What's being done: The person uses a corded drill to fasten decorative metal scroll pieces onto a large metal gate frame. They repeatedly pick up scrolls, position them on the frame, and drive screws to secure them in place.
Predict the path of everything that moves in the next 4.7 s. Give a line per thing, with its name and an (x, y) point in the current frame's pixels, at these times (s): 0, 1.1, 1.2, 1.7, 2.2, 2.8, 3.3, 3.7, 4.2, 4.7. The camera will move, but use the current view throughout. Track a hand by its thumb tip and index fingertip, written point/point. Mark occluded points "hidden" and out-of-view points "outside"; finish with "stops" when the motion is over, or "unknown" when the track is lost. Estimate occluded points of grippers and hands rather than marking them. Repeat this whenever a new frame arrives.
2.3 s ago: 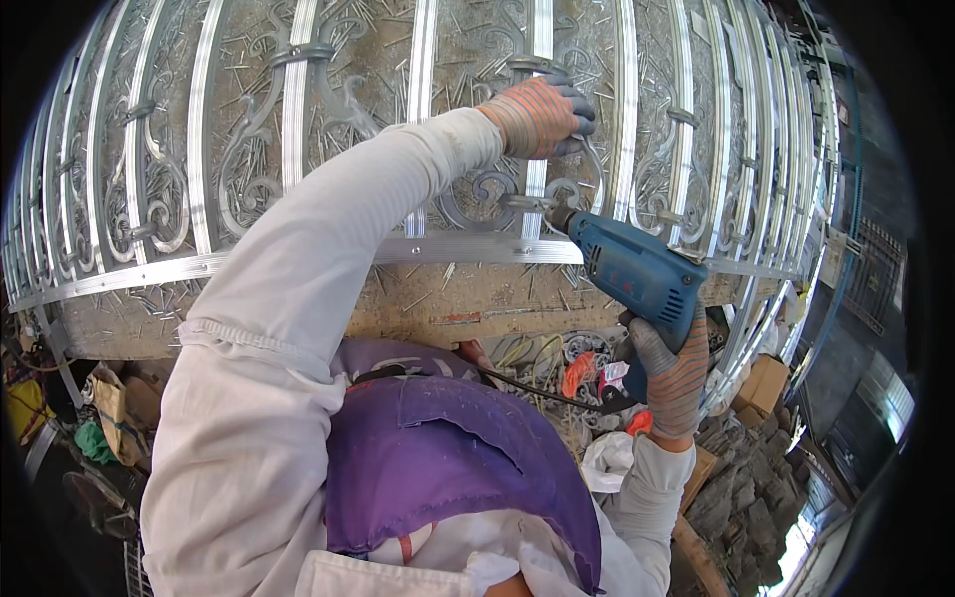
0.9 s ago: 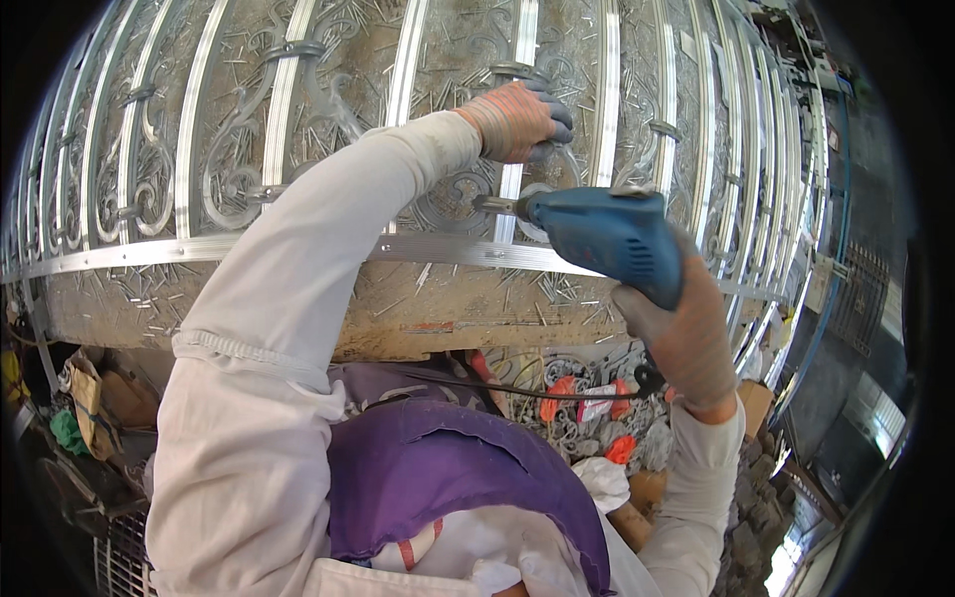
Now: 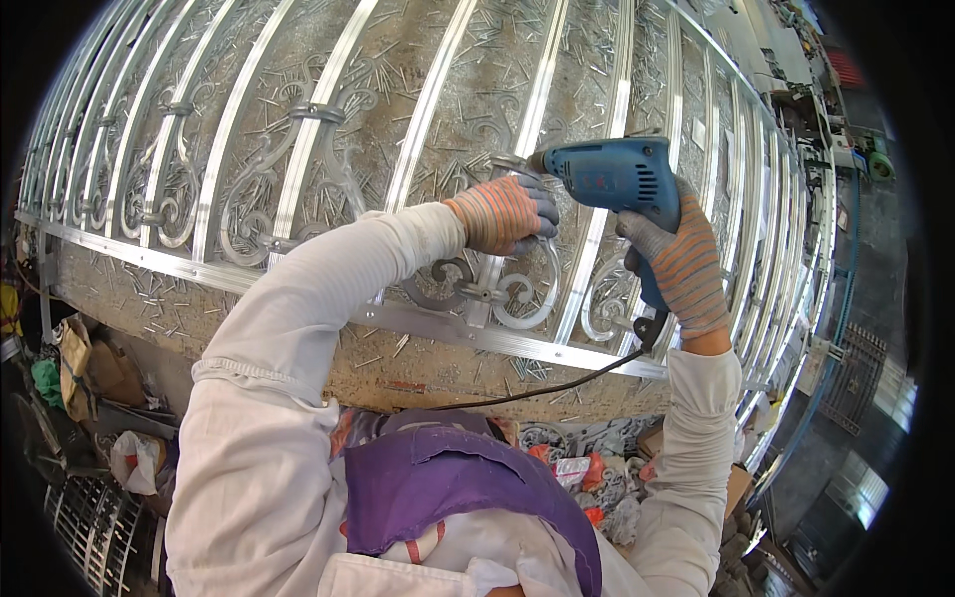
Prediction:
blue corded electric drill: (615, 176) (607, 176) (647, 183) (699, 299) (675, 302) (670, 313) (657, 331) (646, 339) stops
left hand: (532, 244)/(548, 234) (524, 250)/(548, 237) (518, 248)/(542, 235) (486, 70)/(495, 61) (483, 85)/(483, 74) (477, 160)/(476, 149) (477, 164)/(478, 154) (529, 119)/(525, 94) (528, 79)/(518, 83) (576, 106)/(568, 92)
right hand: (617, 218)/(642, 185) (621, 213)/(644, 174) (658, 229)/(671, 201) (695, 338)/(684, 325) (672, 337)/(659, 322) (666, 353)/(655, 333) (652, 369)/(639, 351) (643, 374)/(627, 354) stops

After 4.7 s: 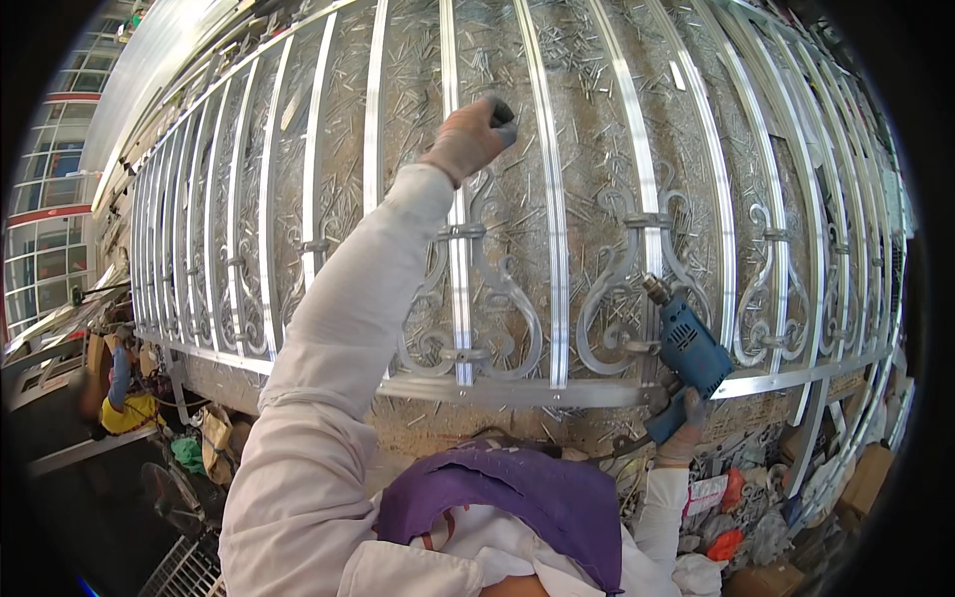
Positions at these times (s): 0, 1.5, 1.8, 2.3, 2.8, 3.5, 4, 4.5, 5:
blue corded electric drill: (691, 348) (825, 375) (769, 389) (727, 394) (731, 388) (744, 390) (728, 397) (706, 392) (705, 381)
left hand: (510, 135)/(501, 124) (453, 350)/(455, 328) (515, 326)/(508, 295) (644, 224)/(646, 199) (639, 215)/(648, 203) (659, 232)/(668, 216) (675, 284)/(690, 266) stops
right hand: (693, 391)/(678, 374) (813, 428)/(815, 394) (767, 430)/(776, 395) (729, 435)/(747, 397) (728, 434)/(750, 393) (740, 439)/(765, 393) (727, 446)/(758, 396) (716, 430)/(737, 372) (717, 420)/(733, 364)

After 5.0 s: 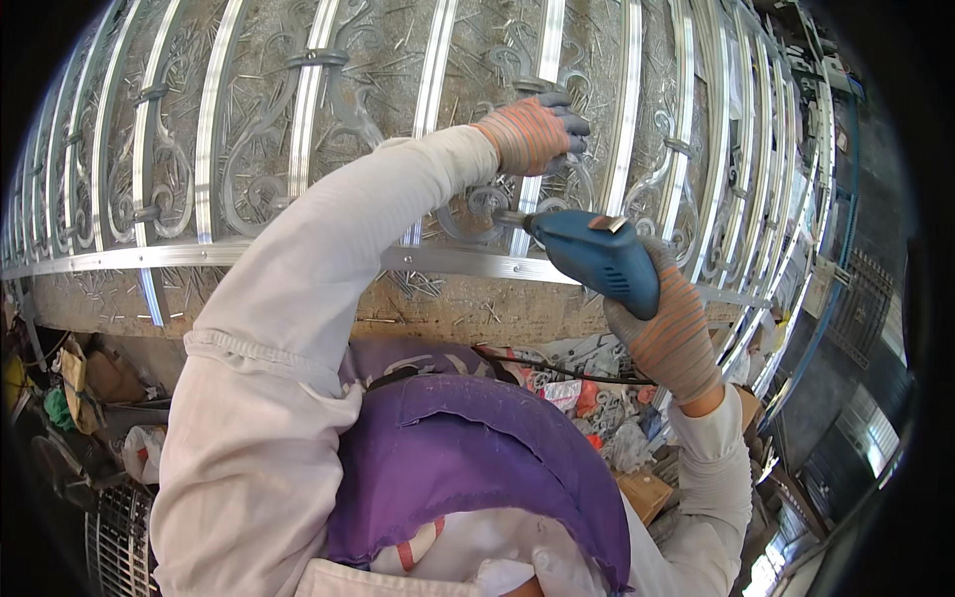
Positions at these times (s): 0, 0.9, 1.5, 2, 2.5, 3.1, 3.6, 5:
blue corded electric drill: (597, 258) (702, 284) (696, 289) (699, 296) (692, 307) (730, 234) (691, 160) (630, 93)
left hand: (558, 161)/(575, 147) (450, 39)/(457, 33) (449, 31)/(445, 33) (495, 172)/(494, 158) (490, 223)/(493, 210) (549, 183)/(575, 153) (564, 210)/(580, 164) (562, 214)/(582, 172)
right hand: (611, 305)/(631, 245) (699, 321)/(706, 300) (691, 328)/(702, 303) (695, 336)/(700, 311) (684, 350)/(693, 320) (724, 284)/(727, 251) (693, 207)/(693, 186) (632, 130)/(665, 87)

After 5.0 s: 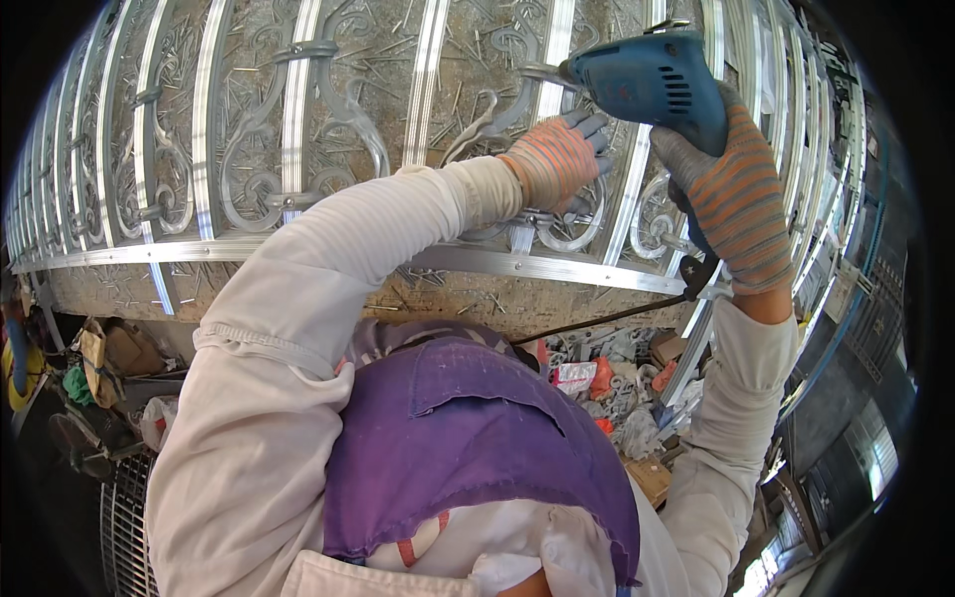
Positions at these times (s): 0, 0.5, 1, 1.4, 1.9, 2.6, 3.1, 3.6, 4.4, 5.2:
blue corded electric drill: (649, 84) (650, 79) (626, 69) (741, 124) (754, 214) (746, 221) (747, 282) (738, 331) (724, 330) (733, 328)
left hand: (575, 204)/(600, 160) (575, 205)/(598, 159) (564, 202)/(590, 156) (567, 201)/(593, 156) (556, 13)/outside outside (532, 52)/(532, 41) (607, 102)/(624, 76) (681, 127)/(682, 115) (687, 140)/(687, 123)
right hand: (648, 126)/(690, 79) (647, 119)/(686, 81) (627, 116)/(659, 84) (745, 180)/(745, 155) (749, 252)/(733, 235) (740, 259)/(727, 242) (737, 317)/(727, 294) (729, 358)/(725, 337) (716, 360)/(725, 336) (725, 362)/(737, 340)

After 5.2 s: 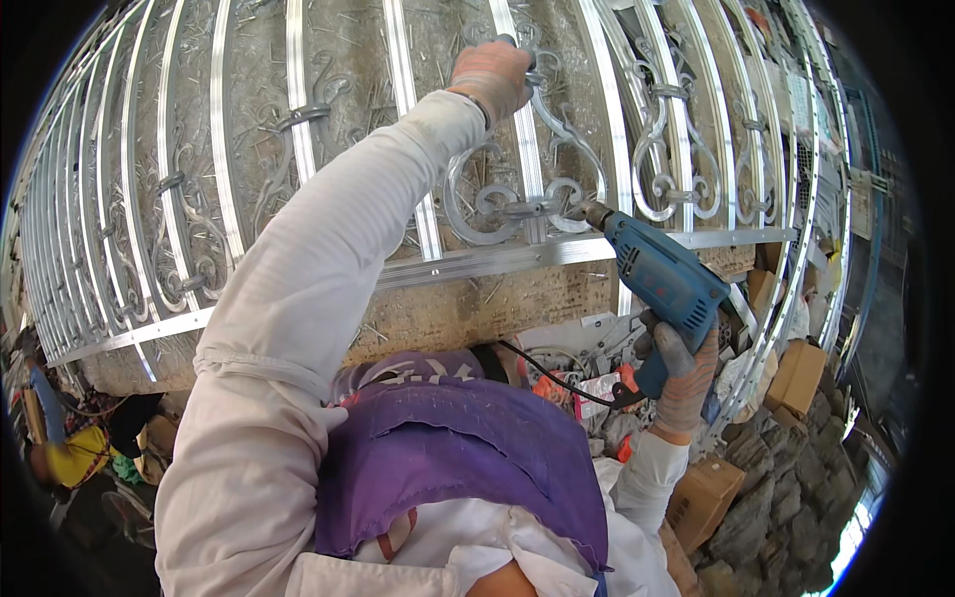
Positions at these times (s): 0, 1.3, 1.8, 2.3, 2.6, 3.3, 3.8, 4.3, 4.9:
blue corded electric drill: (666, 275) (661, 256) (643, 270) (631, 255) (611, 252) (606, 238) (630, 243) (737, 241) (712, 169)
left hand: (521, 85)/(517, 70) (527, 84)/(527, 67) (566, 171)/(587, 142) (566, 165)/(585, 142) (569, 166)/(587, 144) (565, 169)/(586, 144) (559, 162)/(582, 138) (478, 28)/(489, 17) (352, 14)/outside
right hand: (662, 326)/(685, 290) (660, 304)/(680, 271) (649, 317)/(677, 272) (638, 311)/(674, 248) (626, 305)/(653, 233) (621, 281)/(643, 220) (647, 290)/(671, 221) (741, 284)/(744, 261) (726, 206)/(720, 196)

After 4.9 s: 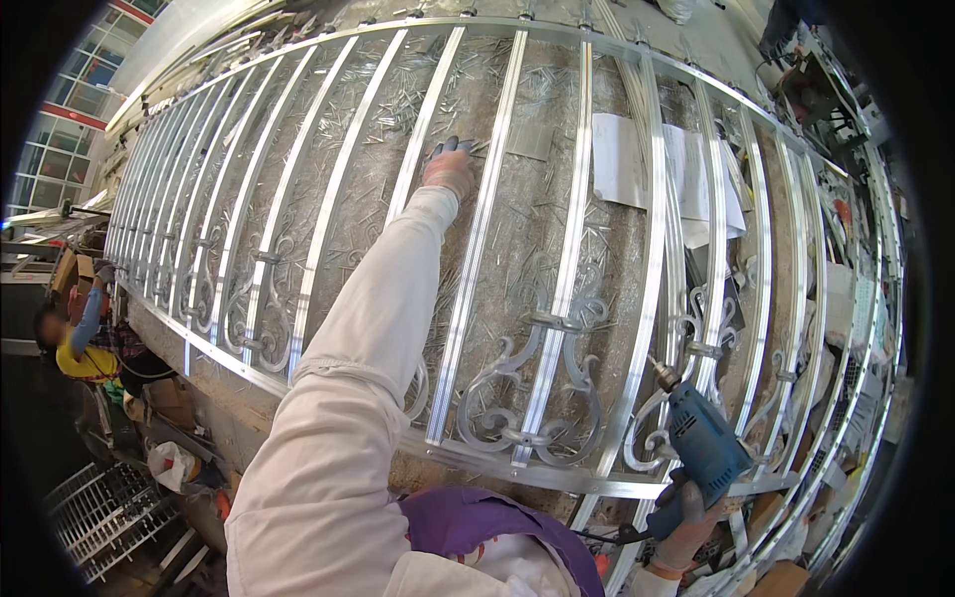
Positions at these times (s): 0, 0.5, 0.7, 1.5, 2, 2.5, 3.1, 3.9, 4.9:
blue corded electric drill: (704, 440) (692, 425) (694, 428) (683, 493) (688, 449) (635, 358) (587, 331) (590, 323) (736, 387)
left hand: (465, 176)/(464, 150) (467, 156)/(463, 156) (461, 129)/(450, 124) (523, 429)/(525, 417) (538, 408)/(567, 383) (569, 411)/(596, 383) (571, 416)/(594, 383) (573, 410)/(596, 384) (475, 208)/(475, 203)
right hand: (694, 482)/(704, 463) (687, 466)/(695, 445) (687, 473)/(700, 445) (662, 538)/(683, 509) (676, 495)/(694, 461) (626, 395)/(649, 374) (587, 378)/(625, 327) (596, 367)/(632, 320) (723, 423)/(737, 407)

